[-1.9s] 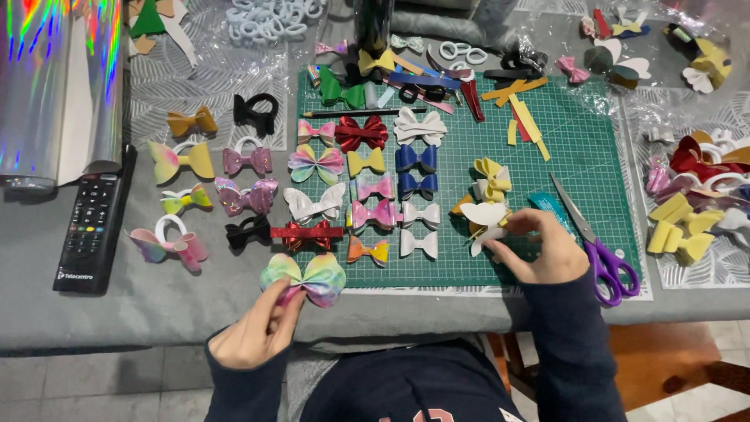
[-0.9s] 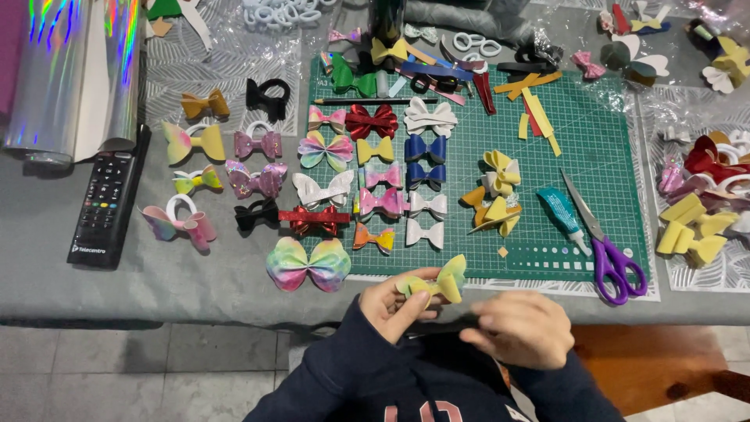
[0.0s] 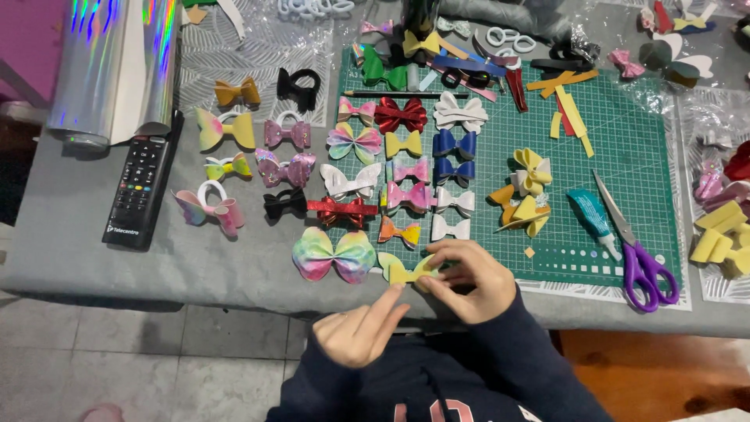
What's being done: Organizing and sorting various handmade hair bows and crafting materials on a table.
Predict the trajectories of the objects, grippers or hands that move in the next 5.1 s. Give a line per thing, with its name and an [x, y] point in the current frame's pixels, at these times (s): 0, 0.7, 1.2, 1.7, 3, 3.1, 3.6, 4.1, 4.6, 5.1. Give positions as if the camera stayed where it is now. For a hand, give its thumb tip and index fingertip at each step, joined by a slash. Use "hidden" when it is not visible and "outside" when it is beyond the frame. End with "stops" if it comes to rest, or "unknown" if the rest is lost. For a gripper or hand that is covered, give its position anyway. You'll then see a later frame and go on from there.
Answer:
yellow strip: [520, 222] [525, 225] [600, 134] [589, 115] stops
small yellow bow: [527, 215] [527, 215] [527, 215] [527, 215] [447, 320] [454, 314] [445, 315] [432, 318] [430, 330] [431, 135]
left hand: [399, 303]/[392, 283] [404, 290]/[408, 264] [400, 305]/[404, 289] [390, 302]/[394, 289] [445, 326]/[441, 309] [439, 314]/[434, 302] [429, 308]/[436, 303] [430, 322]/[431, 319] [427, 338]/[430, 330] [366, 347]/[371, 289]
right hand: [426, 281]/[436, 259] [541, 227]/[552, 204] [637, 130]/[646, 128] [602, 166]/[609, 154] [455, 330]/[462, 311] [456, 325]/[467, 298] [459, 321]/[473, 296] [463, 353]/[452, 326] [459, 360]/[451, 333] [451, 157]/[456, 125]

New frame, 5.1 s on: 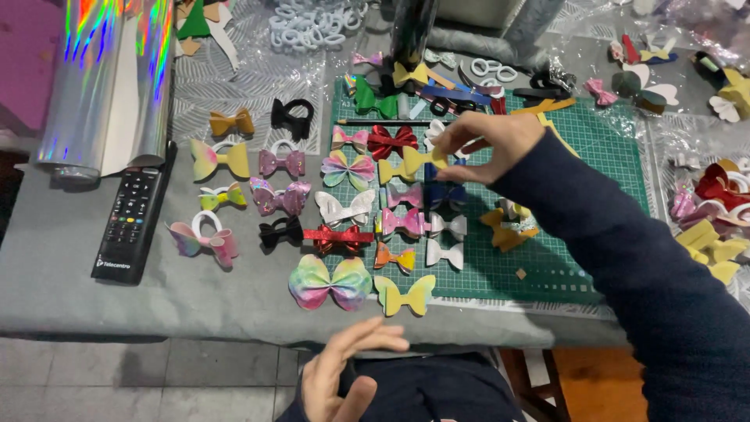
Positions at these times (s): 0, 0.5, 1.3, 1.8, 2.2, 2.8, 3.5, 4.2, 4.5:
yellow strip: [567, 140] [567, 140] [567, 140] [578, 131] [575, 132] [547, 124] [397, 166] stops
small yellow bow: [422, 159] [393, 170] stops
left hand: [367, 374]/[369, 313] [347, 359]/[355, 330] [346, 349]/[355, 344] [350, 348]/[360, 342] [355, 345]/[362, 340] [351, 345]/[357, 340] [335, 349]/[342, 344] [334, 350]/[341, 345] [347, 346]/[352, 343]
right hand: [442, 181]/[445, 150] [408, 186]/[412, 160] [586, 148]/[589, 134] [578, 153]/[582, 144] [582, 156]/[589, 143] [567, 139]/[566, 129] [418, 159]/[423, 135] [558, 121]/[565, 104] [563, 152]/[567, 136]

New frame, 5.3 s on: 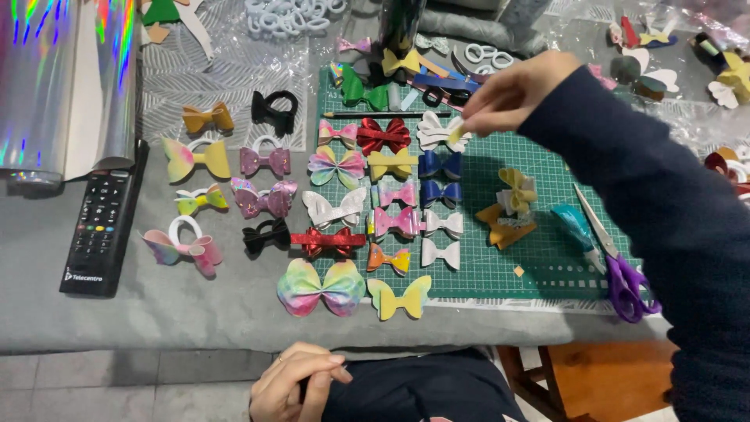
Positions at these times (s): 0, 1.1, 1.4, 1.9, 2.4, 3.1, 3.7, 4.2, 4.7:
short yellow strip: [457, 134] [394, 159] stops
layered yellow bow: [517, 185] [517, 185] [517, 185] [537, 177] [457, 360] [426, 329] [419, 336] [433, 356] [510, 174]
left hand: [326, 361]/[334, 355] [313, 364]/[318, 360] [329, 359]/[335, 355] [346, 360]/[353, 354] [421, 383]/[433, 332] [411, 340]/[414, 316] [419, 345]/[420, 330] [421, 352]/[425, 348] [419, 358]/[418, 312]
right hand: [476, 127]/[477, 115] [445, 118]/[461, 101] [521, 192]/[540, 154] [563, 188]/[565, 162] [513, 401]/[500, 387] [449, 344]/[444, 300] [449, 341]/[453, 333] [459, 350]/[458, 336] [532, 197]/[525, 167]

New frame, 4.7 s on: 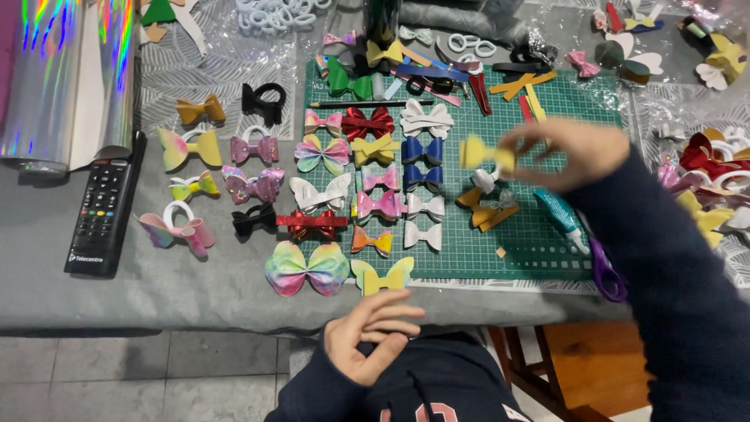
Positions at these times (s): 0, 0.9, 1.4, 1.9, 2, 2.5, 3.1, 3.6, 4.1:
layered yellow bow: [486, 156] [478, 118] stops
small white bow: [487, 178] [495, 174] [459, 247] [433, 304] [431, 303] [430, 297] [436, 285] [454, 231] [432, 204]
left hand: [400, 333]/[400, 291] [372, 333]/[375, 307] [402, 313]/[402, 274] [418, 308]/[426, 313] [415, 306]/[425, 314] [412, 303]/[421, 314] [368, 308]/[380, 302] [328, 305]/[338, 301] [315, 298]/[326, 295]
right hand: [509, 178]/[500, 148] [518, 186]/[504, 157] [487, 241]/[465, 246] [469, 317]/[460, 280] [460, 337]/[461, 295] [457, 313]/[472, 280] [457, 302]/[478, 275] [474, 250]/[498, 222] [452, 216]/[478, 190]

